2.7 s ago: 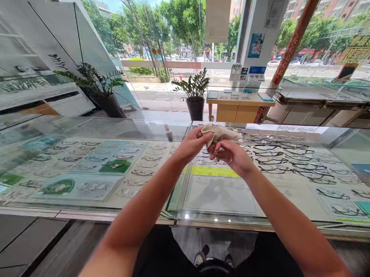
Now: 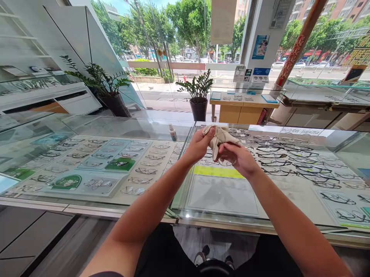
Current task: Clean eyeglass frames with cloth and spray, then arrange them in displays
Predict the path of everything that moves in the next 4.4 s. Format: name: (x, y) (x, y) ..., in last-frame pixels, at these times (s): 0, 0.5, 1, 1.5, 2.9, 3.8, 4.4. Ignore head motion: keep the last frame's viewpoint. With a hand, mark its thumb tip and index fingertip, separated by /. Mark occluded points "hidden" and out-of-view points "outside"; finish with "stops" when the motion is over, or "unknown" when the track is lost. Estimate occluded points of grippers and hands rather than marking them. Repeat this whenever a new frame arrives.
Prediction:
beige cleaning cloth: (220, 139) (218, 138) (226, 146) (229, 148) (223, 150) (226, 150) (229, 150)
clear-framed eyeglasses: (223, 155) (222, 153) (242, 134) (239, 130) (232, 133) (239, 134) (236, 131)
left hand: (218, 128)/(218, 139) (215, 125)/(221, 138) (224, 135)/(220, 149) (232, 144)/(229, 151) (233, 144)/(231, 141) unknown
right hand: (223, 143)/(221, 152) (223, 144)/(219, 153) (249, 127)/(241, 133) (242, 131)/(235, 134) (231, 137)/(221, 133) (248, 128)/(241, 127) (234, 136)/(226, 134)

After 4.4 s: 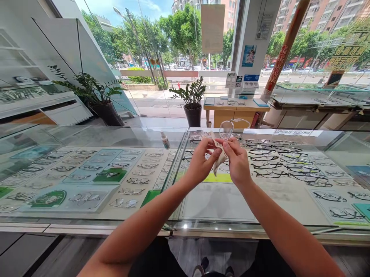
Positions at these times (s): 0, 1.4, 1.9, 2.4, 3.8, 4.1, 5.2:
beige cleaning cloth: (220, 155) (216, 158) (219, 157) (206, 146) (208, 154) (228, 194) (225, 193)
clear-framed eyeglasses: (226, 137) (222, 138) (225, 137) (213, 138) (227, 136) (234, 131) (227, 140)
left hand: (221, 148)/(219, 149) (221, 146)/(221, 152) (223, 150)/(225, 151) (200, 129)/(214, 131) (209, 135)/(210, 148) (235, 179)/(232, 186) (227, 146)/(214, 123)
right hand: (224, 142)/(216, 140) (221, 143)/(212, 142) (228, 139)/(224, 141) (218, 147)/(214, 148) (235, 135)/(231, 139) (241, 133)/(237, 138) (241, 133)/(237, 138)

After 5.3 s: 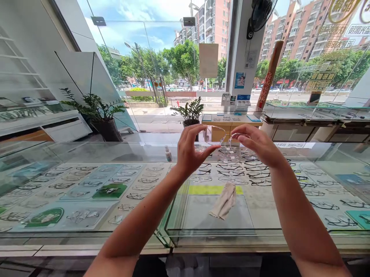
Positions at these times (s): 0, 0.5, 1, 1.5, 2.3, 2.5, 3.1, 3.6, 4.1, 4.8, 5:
clear-framed eyeglasses: (223, 142) (216, 112) (218, 118) (218, 119) (218, 125) (219, 125) (219, 124) (221, 121) stops
left hand: (221, 148)/(208, 130) (210, 124)/(191, 107) (214, 128)/(200, 113) (213, 132)/(202, 115) (210, 133)/(201, 121) (214, 136)/(203, 122) (213, 136)/(204, 121) (216, 132)/(207, 117) (212, 131)/(206, 113) (213, 130)/(205, 110) (215, 132)/(207, 112)
right hand: (236, 139)/(232, 137) (227, 127)/(239, 105) (228, 126)/(233, 111) (227, 130)/(232, 114) (228, 134)/(231, 120) (228, 134)/(231, 121) (229, 132)/(232, 121) (232, 130)/(232, 115) stops

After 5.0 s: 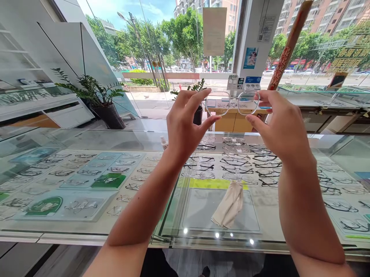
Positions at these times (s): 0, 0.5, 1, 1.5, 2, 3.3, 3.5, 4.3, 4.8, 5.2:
clear-framed eyeglasses: (233, 102) (229, 99) (223, 100) (227, 99) (221, 99) (222, 104) (222, 104) (229, 120) stops
left hand: (222, 121)/(212, 90) (218, 115)/(205, 86) (215, 114)/(201, 86) (221, 116)/(203, 85) (216, 112)/(200, 87) (217, 115)/(199, 88) (218, 115)/(199, 89) (228, 125)/(225, 98) (227, 126)/(224, 98) (227, 125)/(223, 95)
right hand: (249, 117)/(249, 92) (246, 115)/(249, 88) (244, 117)/(243, 93) (244, 118)/(246, 92) (242, 114)/(246, 87) (250, 101)/(248, 101) (250, 102)/(248, 99) (236, 117)/(234, 118) (233, 118)/(234, 123) (232, 118)/(230, 121)

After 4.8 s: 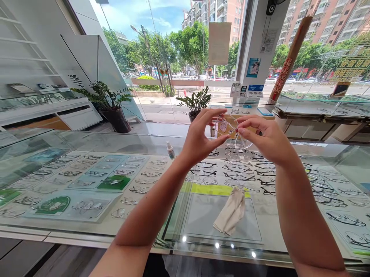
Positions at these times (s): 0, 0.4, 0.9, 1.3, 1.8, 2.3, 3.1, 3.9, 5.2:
clear-framed eyeglasses: (232, 131) (232, 130) (228, 125) (220, 127) (212, 148) (212, 148) (213, 148) hidden hidden
black-framed eyeglasses: hidden hidden hidden hidden hidden hidden (208, 152) (223, 122) (219, 119)
left hand: (231, 136)/(229, 112) (231, 135)/(227, 108) (232, 129)/(229, 136) (220, 131)/(219, 134) (205, 152)/(207, 153) (203, 158)/(205, 158) (206, 151)/(207, 151) (223, 125)/(219, 126) (219, 125)/(213, 124)
right hand: (236, 129)/(236, 133) (235, 129)/(233, 131) (228, 129)/(224, 130) (225, 135)/(222, 135) (234, 129)/(238, 140) (235, 130)/(239, 142) (230, 132)/(238, 145) (242, 122)/(241, 135) (251, 120)/(251, 122)

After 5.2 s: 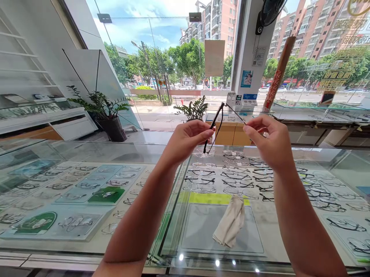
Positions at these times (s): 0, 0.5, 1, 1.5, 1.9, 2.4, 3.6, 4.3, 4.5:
black-framed eyeglasses: (216, 127) (218, 130) (219, 128) (199, 114) (215, 124) (233, 129) (235, 160) (217, 174) (215, 177)
small spray bottle: hidden hidden hidden hidden hidden hidden (183, 160) (206, 172) (206, 172)
left hand: (217, 132)/(211, 132) (220, 135)/(212, 135) (223, 134)/(215, 134) (205, 118)/(198, 121) (220, 128)/(210, 130) (218, 130)/(216, 129) (177, 145)/(187, 164) (209, 161)/(207, 179) (208, 160)/(206, 178)
right hand: (246, 127)/(246, 129) (229, 137)/(223, 133) (223, 141)/(223, 130) (230, 137)/(231, 136) (221, 141)/(222, 132) (222, 142)/(219, 132) (231, 169)/(225, 161) (217, 179)/(213, 186) (215, 181)/(213, 189)

